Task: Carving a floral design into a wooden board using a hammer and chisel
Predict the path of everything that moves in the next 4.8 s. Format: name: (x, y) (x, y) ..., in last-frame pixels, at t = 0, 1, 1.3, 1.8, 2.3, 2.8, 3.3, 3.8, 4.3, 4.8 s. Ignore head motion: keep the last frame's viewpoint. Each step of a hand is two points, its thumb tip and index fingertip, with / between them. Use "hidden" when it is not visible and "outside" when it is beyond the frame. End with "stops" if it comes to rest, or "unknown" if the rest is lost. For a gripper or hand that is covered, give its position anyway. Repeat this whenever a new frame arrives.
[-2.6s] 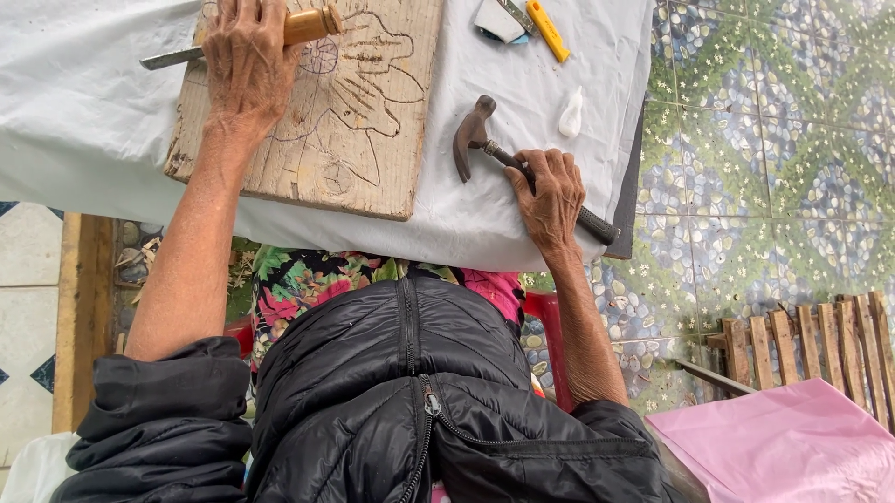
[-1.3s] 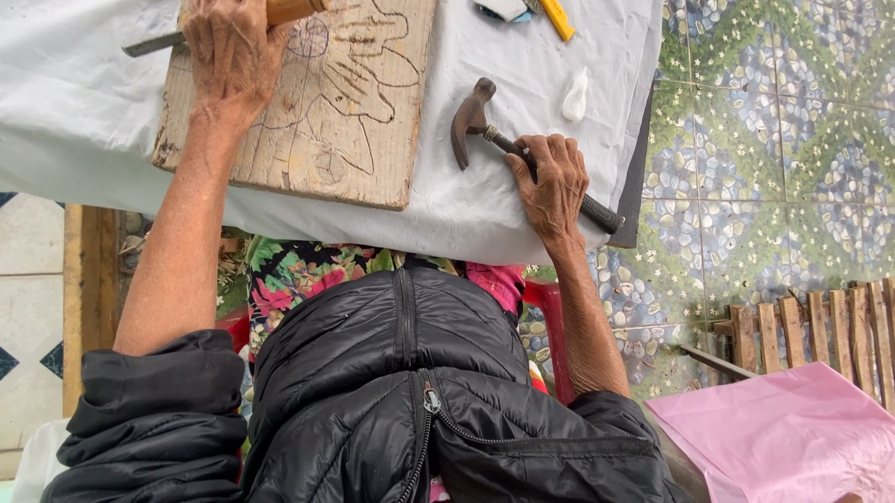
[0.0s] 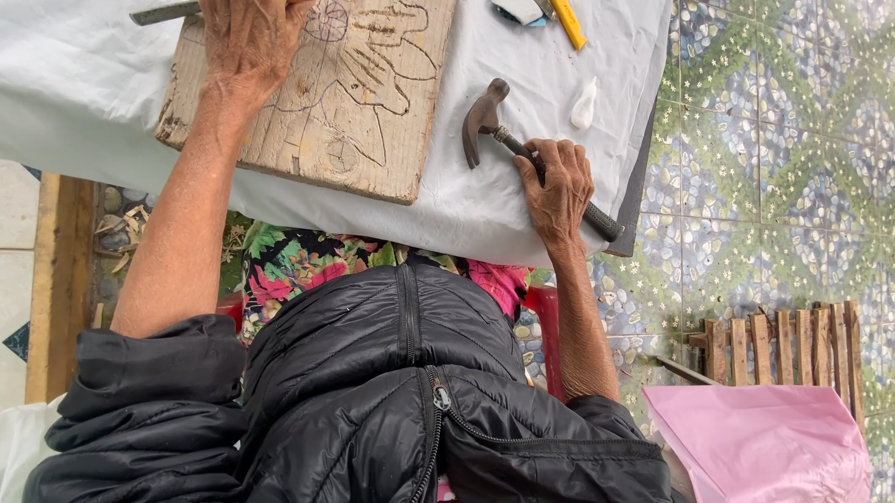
chisel with wooden handle: (196, 8) (186, 11) (183, 12) (250, 1) (360, 72) (386, 89) (373, 80) (355, 88) stops

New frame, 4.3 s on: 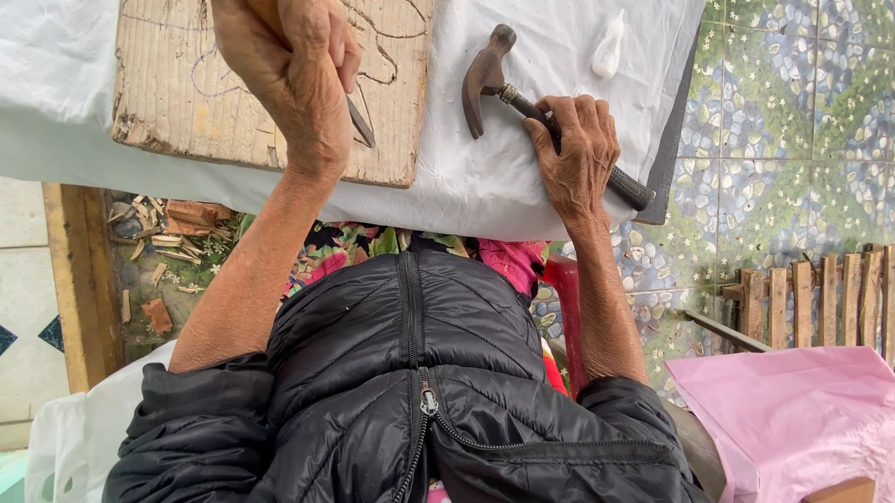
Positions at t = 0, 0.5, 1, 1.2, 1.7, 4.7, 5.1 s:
chisel with wooden handle: (319, 64) (317, 67) (342, 67) (352, 75) (331, 70) (360, 82) (334, 81)
left hand: outside outside/(309, 40) outside/(354, 54) outside/(331, 47) outside/(313, 23) outside outside/(312, 12)

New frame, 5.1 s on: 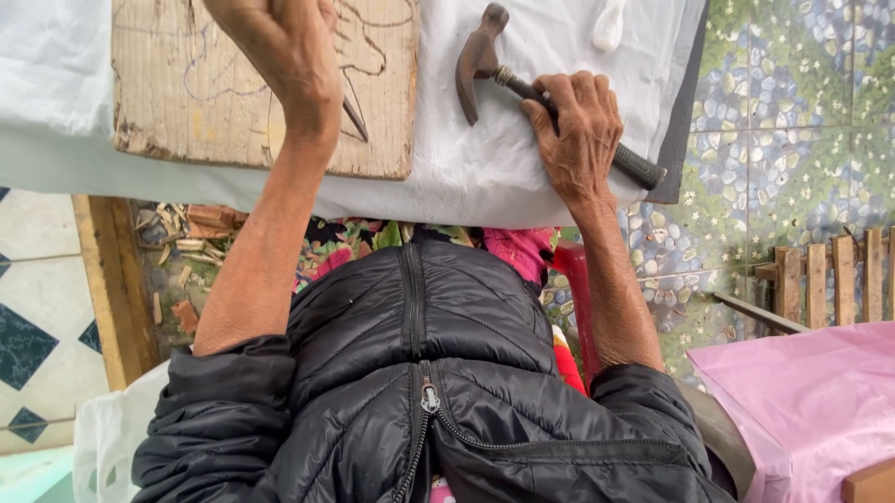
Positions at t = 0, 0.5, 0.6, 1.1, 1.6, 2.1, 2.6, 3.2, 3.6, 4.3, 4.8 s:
chisel with wooden handle: (324, 70) (322, 40) (325, 42) (348, 28) (337, 96) (280, 217) (298, 223) (315, 186) (320, 162) (305, 149) (100, 109)
left hand: outside/(296, 1) outside outside outside (393, 100)/(389, 75) (366, 214)/(365, 133) (373, 223)/(371, 131) (376, 155)/(373, 150) (366, 148)/(371, 137) (369, 144)/(370, 126) (123, 75)/(110, 58)

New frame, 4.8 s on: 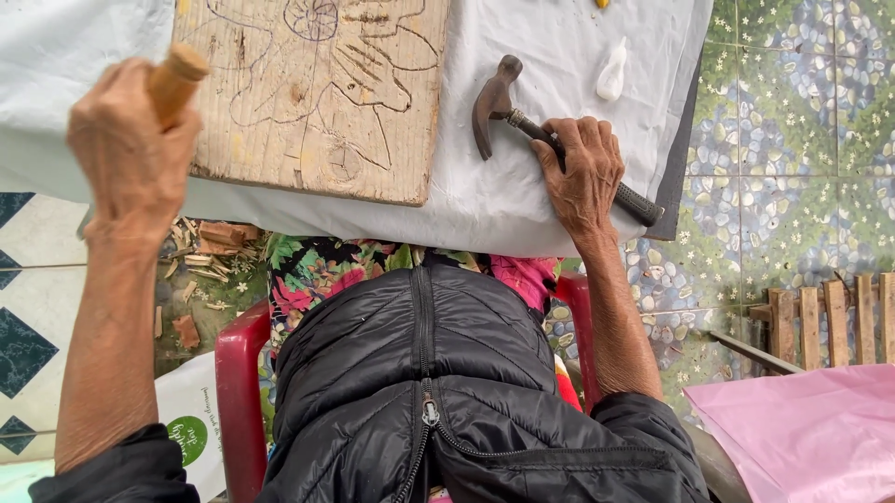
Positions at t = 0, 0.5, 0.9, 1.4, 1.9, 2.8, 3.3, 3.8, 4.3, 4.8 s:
chisel with wooden handle: (143, 129) (121, 152) (131, 149) (131, 149) (135, 150) (209, 189) (218, 196) (172, 96) (407, 15) (419, 27)
claw hammer with black grip: (555, 144) (553, 144) (554, 142) (555, 141) (561, 150) (561, 150) (566, 146) (585, 139) stops
wooden board with flower design: (309, 63) (309, 63) (309, 63) (309, 63) (309, 66) (343, 60) stops
left hand: (167, 99)/(158, 84) (170, 124)/(157, 123) (175, 126)/(166, 131) (171, 127)/(168, 139) (172, 130)/(167, 141) (245, 164)/(231, 168) (260, 173)/(230, 180) (224, 96)/(181, 59) outside outside/(443, 5)
right hand: (534, 137)/(548, 132) (535, 139)/(548, 135) (536, 139)/(550, 134) (537, 139)/(550, 133) (424, 211)/(442, 153) (486, 185)/(490, 131) (546, 148)/(561, 128) (574, 136)/(585, 130) stops

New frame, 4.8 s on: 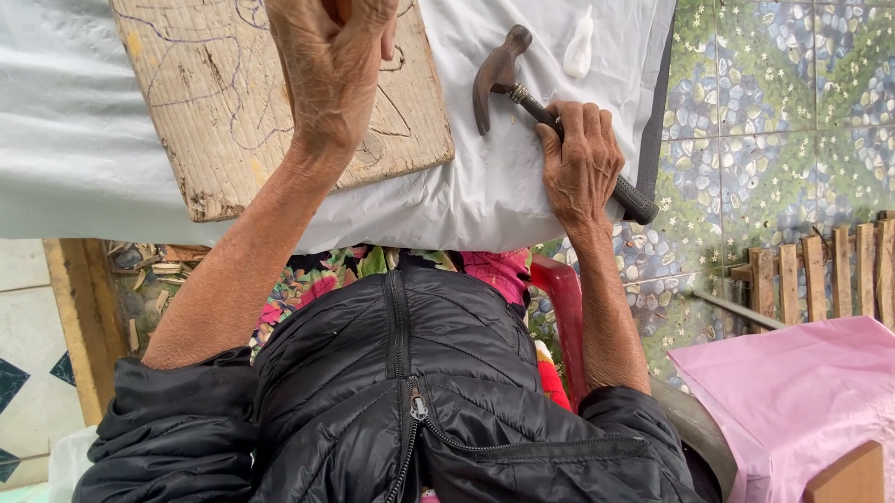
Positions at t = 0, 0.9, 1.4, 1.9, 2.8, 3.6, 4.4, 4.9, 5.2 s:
chisel with wooden handle: (350, 28) (376, 44) (368, 27) (364, 63) (373, 50) (423, 9) (419, 15) (325, 63) (340, 67)
claw hammer with black grip: (555, 124) (555, 123) (554, 124) (555, 124) (553, 123) (834, 50) (734, 30) (666, 16) (655, 31)
left hand: outside outside/(369, 32) outside/(382, 29) outside/(358, 3) outside/(392, 25) outside/(433, 16) outside/(417, 34) outside outside/(331, 10)
right hand: (540, 122)/(554, 117) (540, 121)/(553, 115) (540, 121)/(553, 116) (540, 121)/(553, 117) (538, 123)/(551, 116) outside unknown

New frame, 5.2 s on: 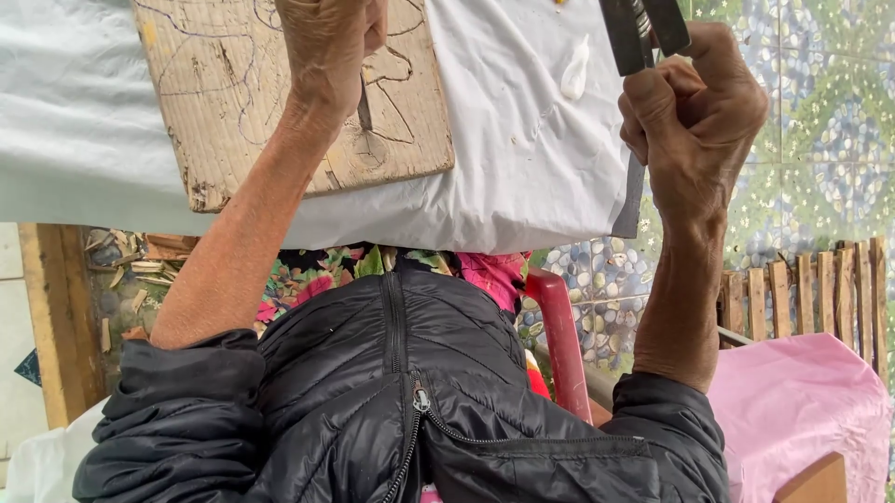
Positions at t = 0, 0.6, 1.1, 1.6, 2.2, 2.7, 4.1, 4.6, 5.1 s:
chisel with wooden handle: (357, 67) (441, 44) (437, 41) (350, 56) (422, 30) (420, 28) hidden (398, 32) (405, 28)
claw hammer with black grip: (657, 49) (668, 16) (605, 34) (600, 90) (627, 7) (585, 6) (734, 83) (669, 44) outside
left hand: outside/(353, 13) (484, 31)/(457, 38) (481, 22)/(455, 29) outside/(348, 39) (474, 15)/(407, 42) (455, 19)/(403, 42) unknown
right hand: (632, 64)/(645, 62) (657, 27)/outside (610, 52)/(613, 28) (600, 114)/(604, 86) (639, 19)/outside (571, 12)/(644, 83) outside/(751, 45) unknown

